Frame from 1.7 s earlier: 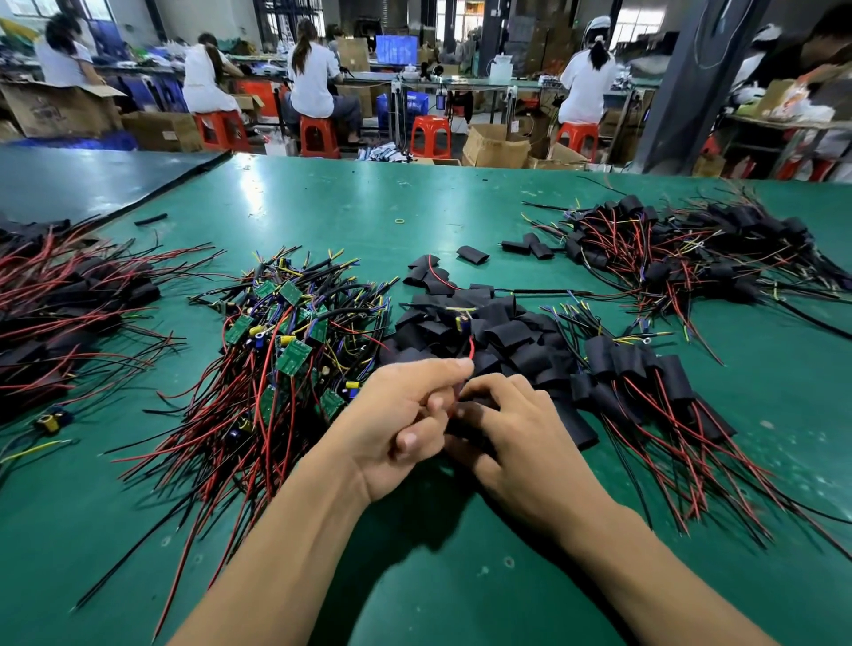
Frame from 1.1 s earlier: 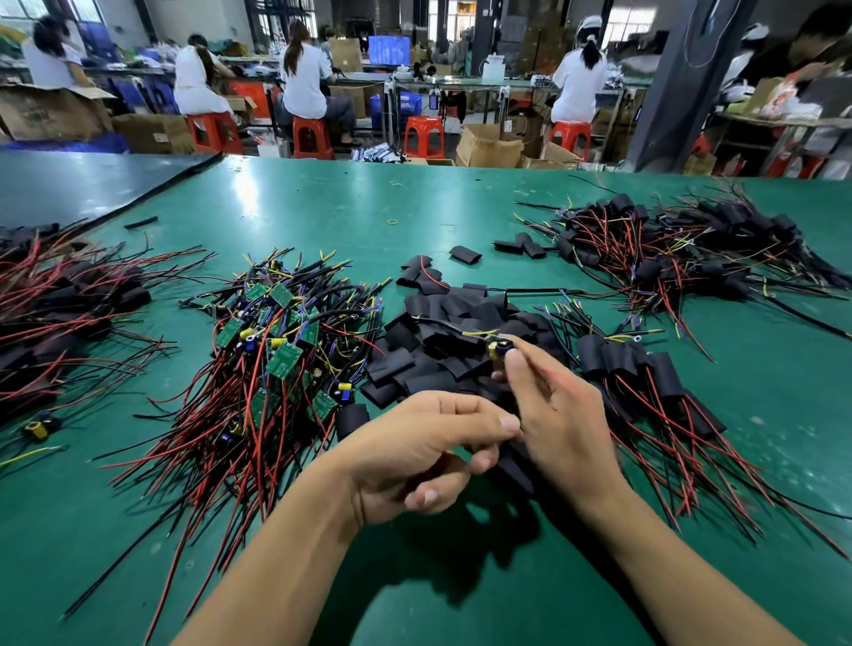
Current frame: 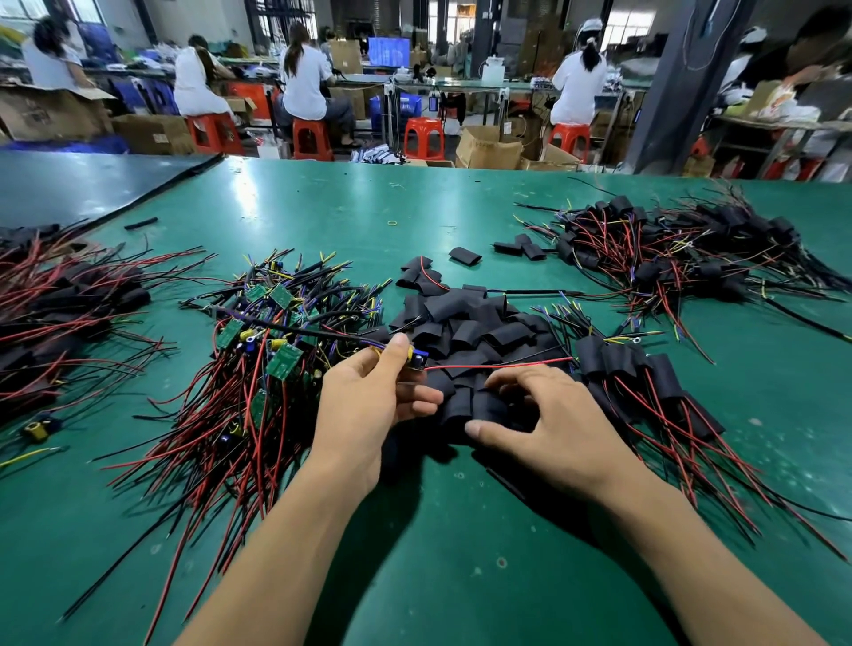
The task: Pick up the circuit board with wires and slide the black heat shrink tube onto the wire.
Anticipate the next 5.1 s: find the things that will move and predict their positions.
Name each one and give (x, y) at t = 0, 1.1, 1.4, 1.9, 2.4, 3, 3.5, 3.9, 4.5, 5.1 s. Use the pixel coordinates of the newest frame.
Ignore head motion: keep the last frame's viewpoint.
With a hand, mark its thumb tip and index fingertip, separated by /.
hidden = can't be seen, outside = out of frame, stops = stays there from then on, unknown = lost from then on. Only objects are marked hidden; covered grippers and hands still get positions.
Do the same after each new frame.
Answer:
small circuit board with wires: (411, 357) (412, 360) (416, 356) (392, 346) (383, 344) (386, 342) (374, 338) (384, 340) (401, 338) (464, 350)
black heat shrink tube: hidden (502, 367) (501, 371) (556, 338) (581, 328) (573, 325) (574, 328) (575, 321) (546, 335) (512, 349)
left hand: (403, 336)/(413, 360) (436, 340)/(430, 351) (435, 341)/(425, 351) (410, 338)/(404, 340) (399, 335)/(390, 335) (403, 333)/(393, 333) (391, 328)/(387, 336) (399, 330)/(392, 330) (424, 329)/(417, 339) (452, 348)/(460, 342)
right hand: (466, 431)/(482, 386) (485, 379)/(503, 347) (495, 374)/(501, 361) (556, 332)/(558, 319) (580, 323)/(579, 313) (574, 323)/(569, 315) (578, 324)/(572, 309) (570, 323)/(571, 305) (539, 338)/(538, 314) (509, 362)/(509, 337)

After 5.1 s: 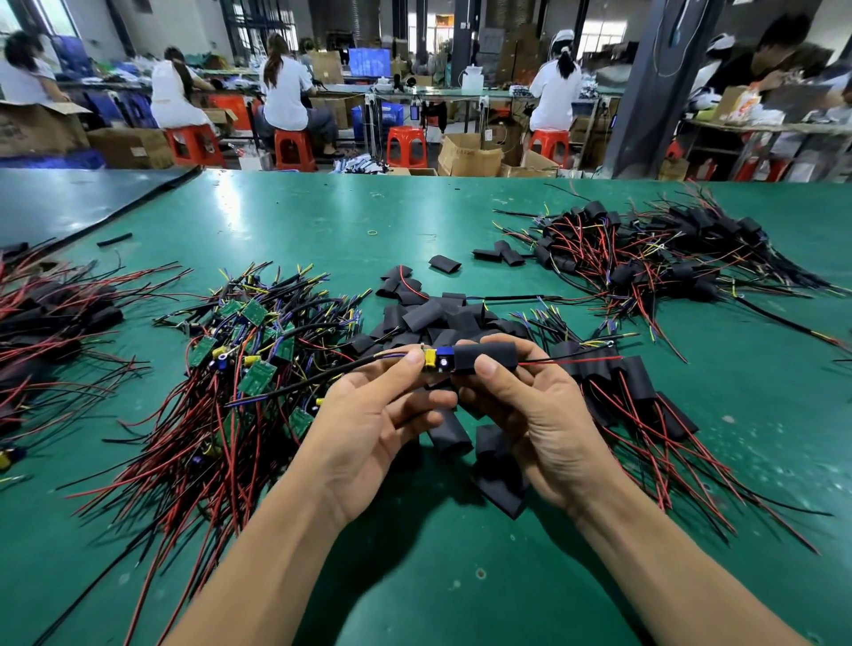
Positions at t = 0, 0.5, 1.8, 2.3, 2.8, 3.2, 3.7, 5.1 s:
small circuit board with wires: (437, 360) (441, 363) (453, 373) (461, 366) (462, 365) (461, 361) (463, 363) (562, 322)
black heat shrink tube: (485, 357) (476, 361) (470, 371) (478, 366) (482, 366) (481, 366) (478, 364) (564, 322)
left hand: (423, 358)/(433, 352) (426, 356)/(437, 356) (436, 374)/(442, 375) (449, 377)/(444, 365) (445, 375)/(449, 360) (447, 370)/(449, 356) (444, 366)/(448, 353) (409, 365)/(411, 359)
right hand: (481, 370)/(482, 345) (472, 371)/(476, 345) (463, 382)/(459, 352) (476, 363)/(447, 351) (474, 357)/(431, 368) (468, 358)/(438, 364) (467, 351)/(433, 364) (571, 322)/(547, 329)

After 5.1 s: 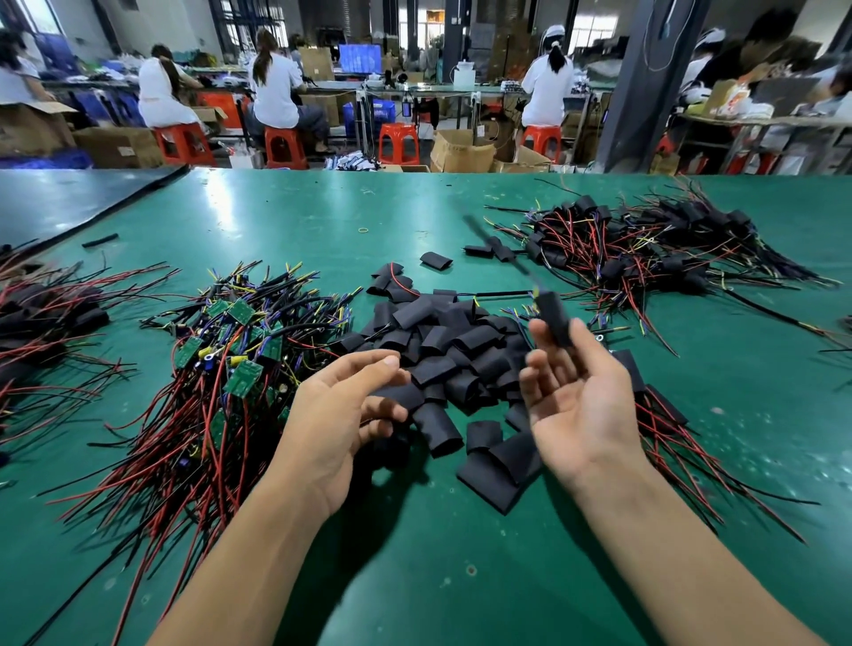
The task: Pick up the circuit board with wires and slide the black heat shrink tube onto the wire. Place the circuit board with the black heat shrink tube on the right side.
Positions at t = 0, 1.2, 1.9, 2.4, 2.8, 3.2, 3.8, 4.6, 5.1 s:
black heat shrink tube: (554, 317) (592, 348) stops
small circuit board with wires: hidden (247, 374) (247, 374) (363, 368) (429, 400) (446, 382) (426, 368) (418, 392) (354, 342)
left hand: (400, 363)/(401, 357) (318, 334)/(339, 339) (224, 342)/(296, 355) (371, 343)/(399, 373) (454, 382)/(437, 424) (429, 407)/(457, 372) (434, 380)/(416, 378) (428, 379)/(439, 392) (355, 337)/(347, 330)
right hand: (561, 317)/(537, 325) (498, 352)/(491, 374) (470, 367)/(470, 393) (447, 391)/(451, 408) (467, 347)/(431, 384) (448, 383)/(435, 367) (465, 373)/(446, 365) (457, 406)/(447, 361) (449, 485)/(447, 409)

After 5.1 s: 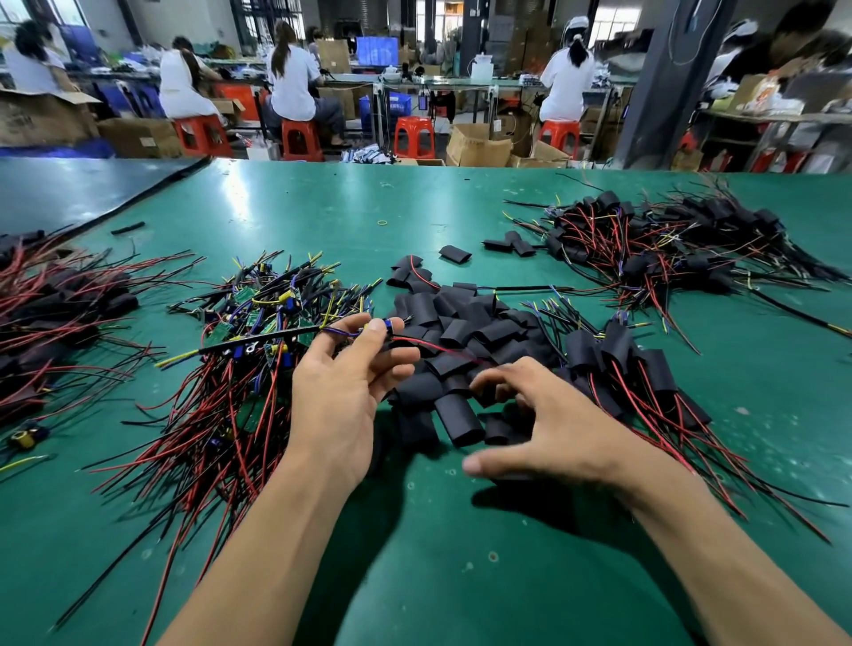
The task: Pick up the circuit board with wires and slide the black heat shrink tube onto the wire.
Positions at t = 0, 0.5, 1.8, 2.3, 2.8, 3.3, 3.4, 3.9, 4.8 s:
small circuit board with wires: (379, 330) (387, 343) (355, 341) (354, 337) (357, 334) (360, 333) (367, 334) (405, 344) (467, 362)
black heat shrink tube: hidden hidden (548, 354) (536, 363) (535, 360) (533, 361) (530, 361) (535, 353) (516, 348)
left hand: (381, 325)/(372, 318) (386, 335)/(381, 332) (356, 328)/(344, 327) (355, 326)/(345, 324) (358, 324)/(349, 320) (362, 324)/(355, 322) (372, 325)/(367, 325) (400, 341)/(403, 338) (455, 358)/(458, 363)
right hand: (471, 473)/(468, 399) (468, 414)/(485, 359) (509, 358)/(514, 335) (509, 348)/(488, 347) (503, 358)/(487, 359) (502, 354)/(481, 358) (500, 360)/(480, 364) (504, 359)/(512, 338) (501, 348)/(478, 339)

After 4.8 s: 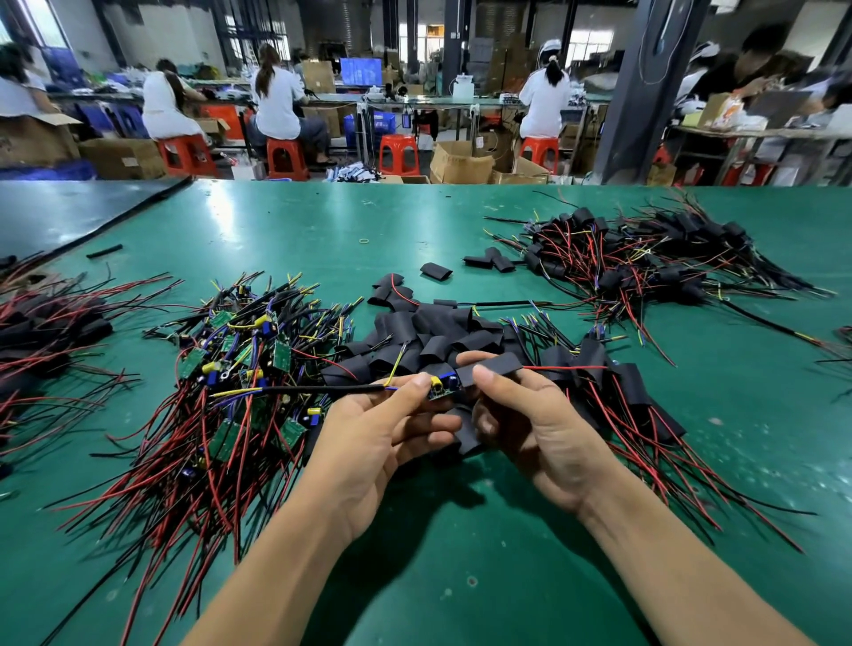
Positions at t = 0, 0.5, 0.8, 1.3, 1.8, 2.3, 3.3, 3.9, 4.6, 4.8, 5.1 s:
small circuit board with wires: (442, 384) (434, 379) (432, 374) (432, 372) (438, 371) (438, 374) (444, 373) (447, 382) (527, 359) (571, 366) hidden
black heat shrink tube: (490, 369) (475, 371) (474, 371) (473, 368) (473, 366) (463, 371) (458, 373) (453, 382) (524, 361) (566, 369) (562, 374)
left hand: (429, 380)/(434, 384) (433, 389)/(431, 378) (431, 383)/(431, 375) (427, 381)/(432, 373) (434, 383)/(440, 370) (439, 386)/(441, 368) (424, 387)/(433, 364) (430, 392)/(440, 377) (390, 383)/(385, 378) (352, 377)/(329, 358) (319, 374)/(299, 351)
right hand: (474, 370)/(453, 360) (468, 372)/(452, 386) (470, 377)/(451, 370) (471, 369)/(444, 368) (480, 361)/(442, 360) (465, 371)/(427, 372) (485, 348)/(449, 354) (476, 356)/(452, 386) (539, 346)/(507, 357) (591, 347)/(539, 362) (594, 360)/(561, 397)

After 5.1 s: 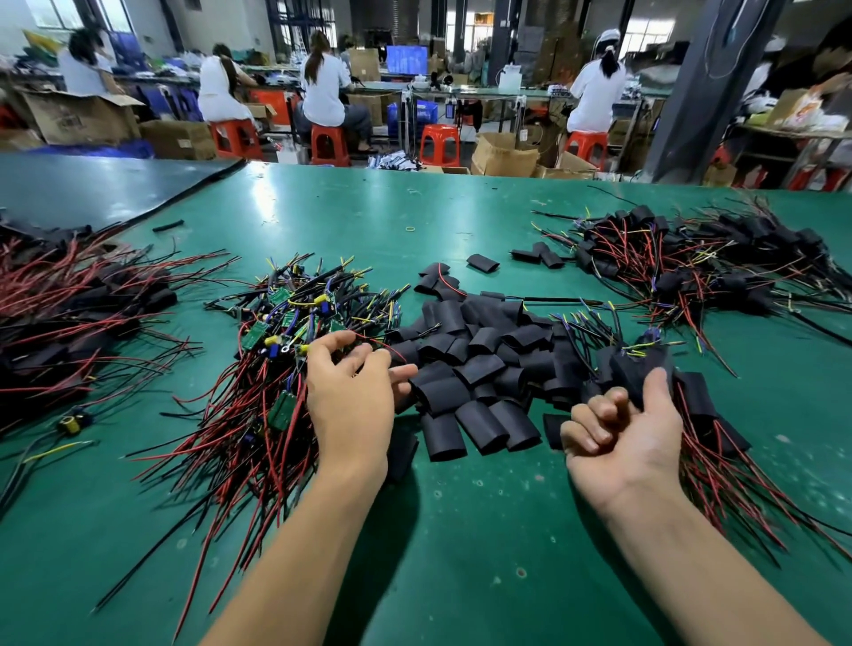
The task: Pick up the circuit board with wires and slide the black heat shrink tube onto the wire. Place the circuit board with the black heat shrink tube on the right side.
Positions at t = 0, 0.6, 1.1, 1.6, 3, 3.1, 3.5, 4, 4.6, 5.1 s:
small circuit board with wires: hidden hidden (345, 331) (375, 334) (495, 361) (496, 363) (514, 435) (408, 350) (376, 345) (391, 350)
left hand: (374, 354)/(357, 331) (403, 359)/(367, 313) (380, 361)/(326, 329) (394, 348)/(399, 347) (481, 353)/(501, 346) (486, 356)/(509, 353) (510, 393)/(518, 406) (430, 340)/(404, 338) (397, 326)/(360, 328) (409, 344)/(387, 330)
right hand: (656, 362)/(621, 397) (604, 348)/(558, 354) (605, 357)/(556, 360) (563, 361)/(547, 374) (606, 324)/(536, 377) (574, 352)/(525, 393) (467, 464)/(484, 439) (484, 439)/(485, 404) (510, 401)/(504, 385) (484, 426)/(505, 375)

